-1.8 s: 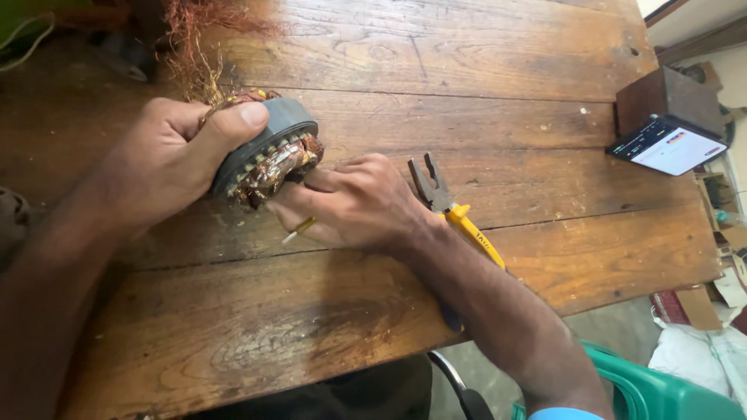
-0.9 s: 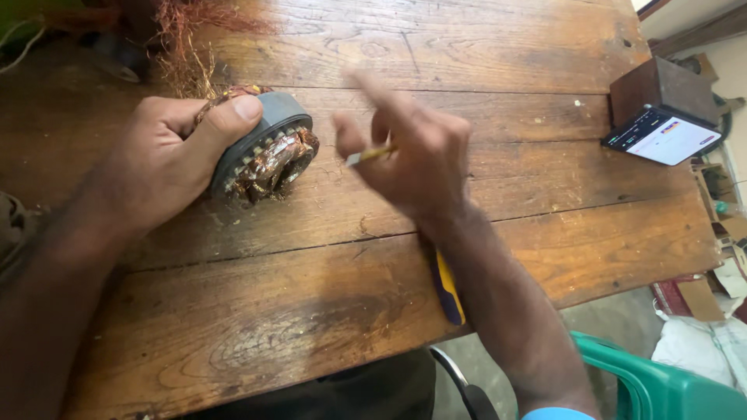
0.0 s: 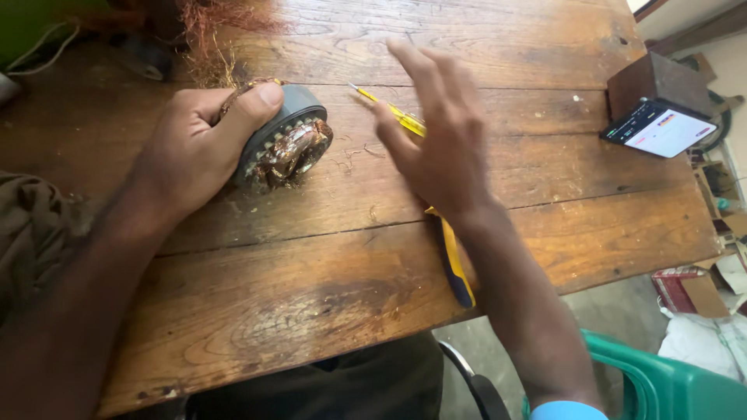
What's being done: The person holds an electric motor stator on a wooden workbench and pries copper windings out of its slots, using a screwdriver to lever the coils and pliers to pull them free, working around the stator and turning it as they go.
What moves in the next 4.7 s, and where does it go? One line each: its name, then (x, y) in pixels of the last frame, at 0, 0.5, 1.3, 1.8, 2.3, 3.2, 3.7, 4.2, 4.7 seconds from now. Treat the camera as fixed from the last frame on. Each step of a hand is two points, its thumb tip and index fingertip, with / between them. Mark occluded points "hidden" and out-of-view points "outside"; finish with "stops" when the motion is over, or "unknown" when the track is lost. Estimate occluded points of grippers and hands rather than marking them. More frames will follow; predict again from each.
motor stator with copper windings: (280, 135) (280, 134) (281, 137) (281, 139) (286, 141) (292, 169) (298, 163) (304, 139) (317, 138)
yellow-handled pliers: (447, 233) (443, 202) (374, 220) (348, 202) (345, 196) (365, 238) (352, 212) (341, 189) (350, 191)
left hand: (275, 94)/(285, 133) (272, 97)/(289, 130) (271, 104)/(278, 139) (273, 101)/(274, 142) (273, 98)/(281, 144) (290, 107)/(298, 160) (293, 104)/(300, 158) (301, 92)/(283, 126) (325, 66)/(318, 107)
right hand: (371, 96)/(387, 29) (440, 248)/(462, 228) (394, 265)/(397, 238) (372, 249)/(378, 219) (347, 221)/(376, 246) (385, 302)/(359, 277) (380, 263)/(374, 216) (350, 230)/(359, 211) (381, 200)/(349, 208)

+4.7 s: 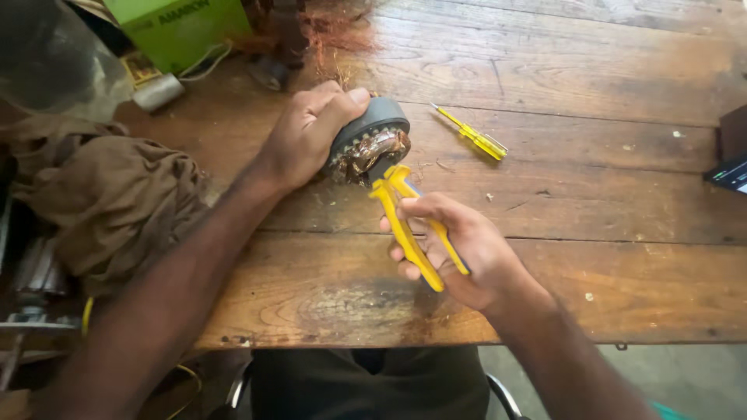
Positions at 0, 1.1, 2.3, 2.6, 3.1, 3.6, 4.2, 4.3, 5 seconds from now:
motor stator with copper windings: (370, 138) (361, 133) (373, 123) (371, 130) stops
yellow-handled pliers: (396, 191) (507, 222) (509, 193) stops
left hand: (383, 76)/(376, 112) (359, 66)/(371, 122) (358, 94)/(362, 103) (356, 99)/(349, 125) (357, 97)/(360, 121) (353, 87)/(369, 101) (350, 90)/(367, 109) (350, 91)/(365, 113) (358, 82)/(374, 114)
right hand: (422, 203)/(393, 207) (511, 266)/(518, 242) (365, 187)/(368, 164) (369, 178)/(377, 162) (368, 179)/(382, 168) (369, 178)/(377, 171) (363, 179)/(372, 172) (363, 180)/(373, 174) (365, 186)/(371, 174)

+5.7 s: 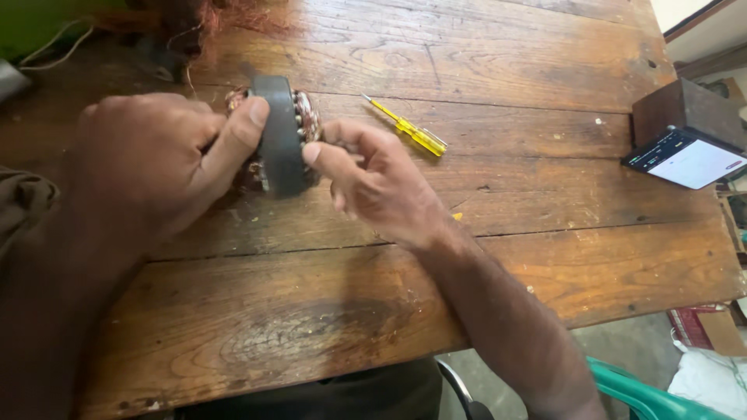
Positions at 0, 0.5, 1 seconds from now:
motor stator with copper windings: (278, 136) (279, 117) (292, 128)
left hand: (260, 118)/(222, 166) (273, 190)/(259, 157) (294, 189)/(262, 148)
right hand: (311, 150)/(302, 163) (292, 148)/(321, 75) (310, 167)/(329, 83)

